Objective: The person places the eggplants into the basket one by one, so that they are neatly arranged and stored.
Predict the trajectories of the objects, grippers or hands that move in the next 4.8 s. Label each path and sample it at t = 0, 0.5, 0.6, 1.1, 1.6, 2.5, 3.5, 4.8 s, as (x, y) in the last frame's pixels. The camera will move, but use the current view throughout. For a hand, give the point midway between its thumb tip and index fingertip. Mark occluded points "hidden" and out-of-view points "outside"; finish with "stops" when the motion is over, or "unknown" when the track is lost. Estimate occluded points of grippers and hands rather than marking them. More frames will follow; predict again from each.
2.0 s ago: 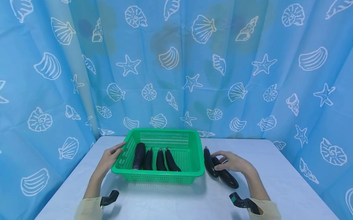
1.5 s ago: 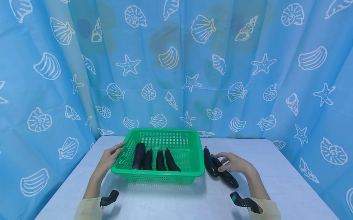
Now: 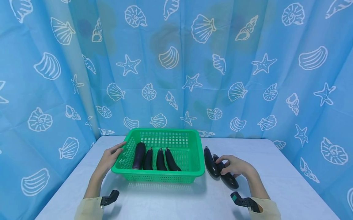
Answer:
dark purple eggplant: (226, 174) (227, 172) (227, 171) (227, 168) (226, 166) (226, 163) (222, 160) (216, 156)
right hand: (220, 165) (221, 164) (221, 163) (222, 161) (222, 158) (221, 154) (218, 152) (211, 147)

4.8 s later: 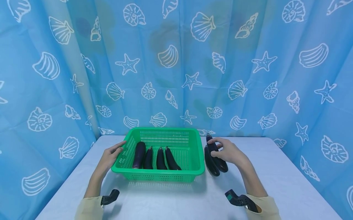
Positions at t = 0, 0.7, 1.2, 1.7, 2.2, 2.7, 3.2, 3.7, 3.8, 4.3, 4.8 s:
dark purple eggplant: (216, 155) (210, 152) (206, 150) (202, 151) (197, 151) (192, 152) (188, 154) (185, 156) (185, 156) (182, 158) (179, 160)
right hand: (211, 146) (206, 144) (202, 143) (199, 143) (194, 143) (190, 144) (185, 146) (182, 148) (182, 149) (179, 152) (177, 155)

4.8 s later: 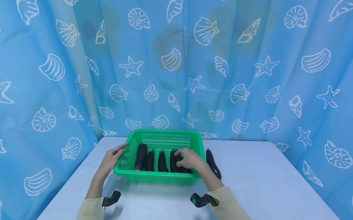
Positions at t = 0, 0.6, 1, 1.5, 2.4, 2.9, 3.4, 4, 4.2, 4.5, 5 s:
right hand: (179, 158) (175, 159) (174, 160) (174, 161) (177, 157) (187, 150) (197, 148) (204, 149) (204, 150) (206, 151) (209, 153)

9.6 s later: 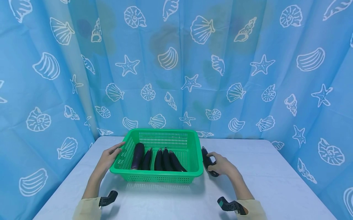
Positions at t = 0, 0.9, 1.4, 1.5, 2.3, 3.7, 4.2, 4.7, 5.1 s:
dark purple eggplant: (208, 163) (207, 160) (207, 156) (207, 156) (206, 151) (202, 149) (198, 150) (191, 150) (187, 151)
right hand: (210, 160) (209, 158) (208, 154) (208, 153) (208, 148) (204, 148) (199, 147) (192, 147) (187, 148)

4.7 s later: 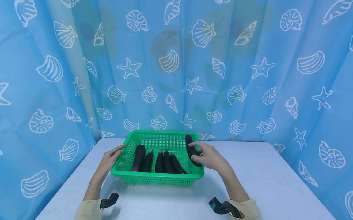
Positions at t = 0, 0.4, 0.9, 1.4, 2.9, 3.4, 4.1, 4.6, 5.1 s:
dark purple eggplant: (192, 152) (187, 152) (184, 155) (183, 158) (179, 161) (179, 162) (183, 163) stops
right hand: (193, 149) (188, 150) (184, 153) (182, 155) (180, 160) stops

